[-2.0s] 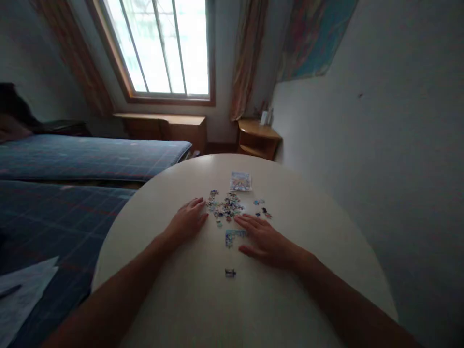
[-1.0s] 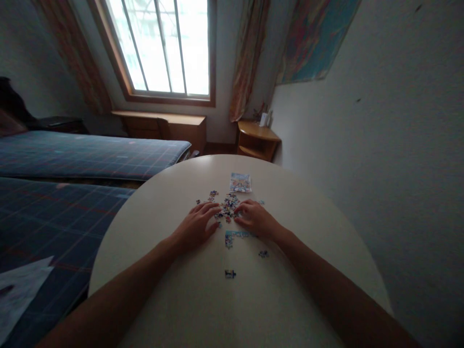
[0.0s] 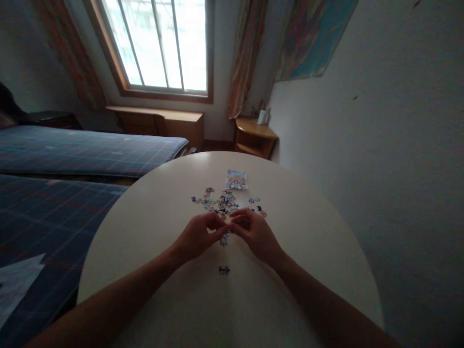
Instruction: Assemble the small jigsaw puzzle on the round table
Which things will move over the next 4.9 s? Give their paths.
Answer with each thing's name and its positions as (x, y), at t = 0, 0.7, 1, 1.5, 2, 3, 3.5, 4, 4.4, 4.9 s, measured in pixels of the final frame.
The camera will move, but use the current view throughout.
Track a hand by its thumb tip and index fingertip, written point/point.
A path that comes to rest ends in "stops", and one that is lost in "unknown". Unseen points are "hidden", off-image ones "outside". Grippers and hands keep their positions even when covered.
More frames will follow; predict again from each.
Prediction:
small multicolored jigsaw edge piece: (228, 224) (225, 238) (225, 244) stops
left hand: (227, 229)/(225, 231) (218, 233)/(219, 232) (218, 240)/(226, 223) (220, 242)/(228, 226) (222, 243)/(229, 231) (218, 233)/(225, 226) (218, 233)/(224, 224) (212, 222)/(217, 220) stops
right hand: (227, 225)/(230, 218) (228, 244)/(228, 240) (227, 250)/(225, 245) (227, 250)/(226, 247) (227, 251)/(229, 249) (238, 227)/(240, 220) (231, 229)/(233, 212) (230, 224)/(231, 209) (234, 221)/(234, 208) (235, 205)/(234, 196)

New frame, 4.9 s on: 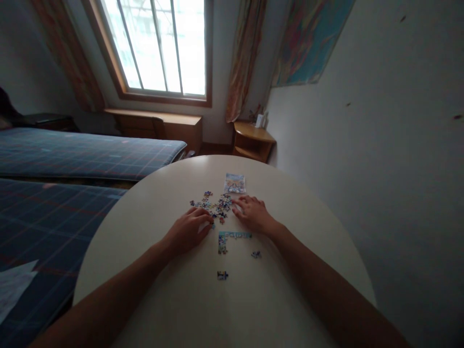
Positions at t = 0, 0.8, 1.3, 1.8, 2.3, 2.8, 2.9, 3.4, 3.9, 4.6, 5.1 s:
orange and blue jigsaw piece: hidden (235, 205) (236, 205) (232, 209) (232, 229) (232, 230) (232, 230) (232, 230) (234, 232) (233, 236) (231, 236)
left hand: (210, 226)/(214, 225) (210, 226)/(214, 224) (216, 231)/(222, 227) (222, 227)/(224, 216) (227, 229)/(227, 224) (228, 230)/(229, 226) (227, 230)/(228, 226) (228, 231)/(227, 229) (231, 239)/(230, 239) (231, 241)/(230, 236) (230, 239)/(224, 234)
right hand: (234, 209)/(232, 200) (239, 207)/(239, 204) (239, 208)/(240, 202) (234, 211)/(234, 209) (232, 232)/(234, 227) (233, 232)/(234, 227) (234, 233)/(234, 227) (233, 233)/(233, 227) (236, 231)/(235, 230) (235, 232)/(236, 227) (235, 240)/(233, 230)

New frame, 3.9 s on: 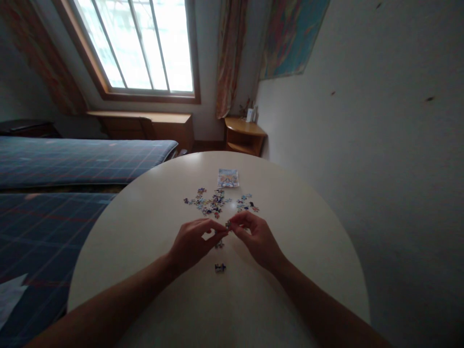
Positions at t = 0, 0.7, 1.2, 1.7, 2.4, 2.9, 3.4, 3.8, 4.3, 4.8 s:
orange and blue jigsaw piece: (228, 225) (227, 229) (225, 229) (225, 228) (255, 239) (256, 241) (252, 249) stops
blue and white jigsaw corner piece: (253, 246) (253, 246) (253, 246) (253, 246) (253, 246) (253, 246) (253, 260) stops
left hand: (226, 232)/(225, 233) (226, 234)/(225, 229) (225, 232)/(219, 228) (224, 231)/(221, 227) (238, 290)/(255, 254) (239, 295)/(255, 254) (242, 307)/(257, 267) (243, 303)/(259, 267) (213, 227)/(221, 219) (212, 229)/(220, 223)
right hand: (230, 224)/(229, 223) (229, 225)/(230, 220) (229, 233)/(227, 223) (229, 232)/(227, 225) (261, 242)/(256, 240) (260, 244)/(256, 241) (257, 253)/(253, 249) (256, 248)/(249, 239) (232, 205)/(229, 201) (232, 196)/(229, 193)

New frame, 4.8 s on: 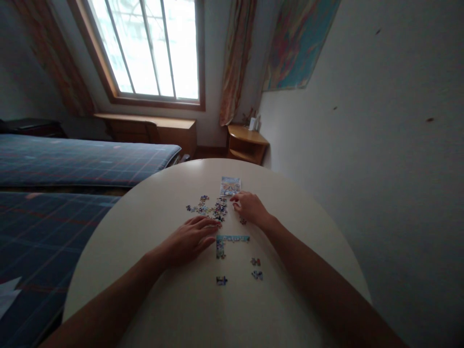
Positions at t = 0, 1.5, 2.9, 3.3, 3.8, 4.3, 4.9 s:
green and white jigsaw piece: hidden (228, 210) (225, 231) (225, 232) (228, 236) (224, 235) (254, 246)
left hand: (213, 239)/(222, 232) (213, 225)/(215, 215) (223, 234)/(222, 232) (223, 235)/(220, 234) (226, 243)/(226, 235) (226, 241)/(220, 236) (232, 283)/(245, 250)
right hand: (235, 204)/(231, 202) (230, 210)/(227, 209) (229, 234)/(226, 230) (230, 233)/(227, 225) (230, 232)/(227, 230) (227, 240)/(224, 232) (258, 249)/(254, 247)

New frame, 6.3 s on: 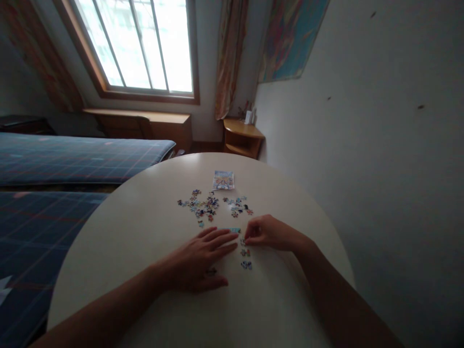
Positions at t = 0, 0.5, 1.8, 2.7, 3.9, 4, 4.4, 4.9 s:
blue and white jigsaw corner piece: (246, 265) hidden (248, 275) stops
left hand: (228, 288)/(242, 248) (240, 323)/(256, 269) (243, 340)/(259, 285) (199, 223)/(202, 217) (198, 226)/(203, 224) (198, 226)/(202, 224) (200, 222)/(200, 223) (207, 220)/(207, 217)
right hand: (247, 243)/(246, 242) (247, 245)/(246, 244) (245, 238)/(244, 240) (229, 217)/(226, 217) (222, 212)/(218, 209) (217, 215)/(214, 213) (204, 224)/(200, 223) (215, 218)/(211, 216)

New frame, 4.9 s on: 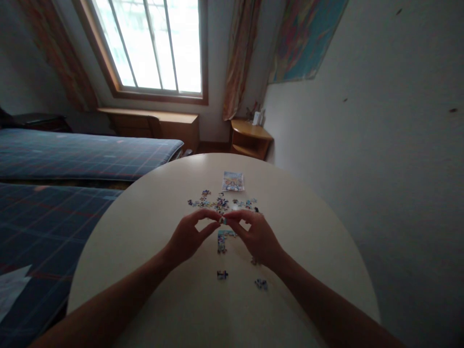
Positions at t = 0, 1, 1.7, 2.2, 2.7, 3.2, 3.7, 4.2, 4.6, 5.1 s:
turquoise jigsaw piece: (222, 220) (223, 230) (251, 233) (249, 237) (250, 239) (250, 239) (250, 239) (249, 238) (249, 238) hidden
left hand: (218, 222)/(218, 219) (229, 236)/(222, 225) (234, 269)/(246, 238) (239, 274)/(249, 241) (244, 274)/(250, 242) (247, 276)/(250, 242) unknown
right hand: (227, 220)/(223, 218) (229, 229)/(224, 228) (257, 234)/(251, 234) (254, 238)/(249, 240) (255, 238)/(253, 240) (255, 240)/(251, 237) (258, 242)/(253, 244) (259, 251)/(254, 250) (257, 246)/(253, 243) (257, 247)/(250, 241)

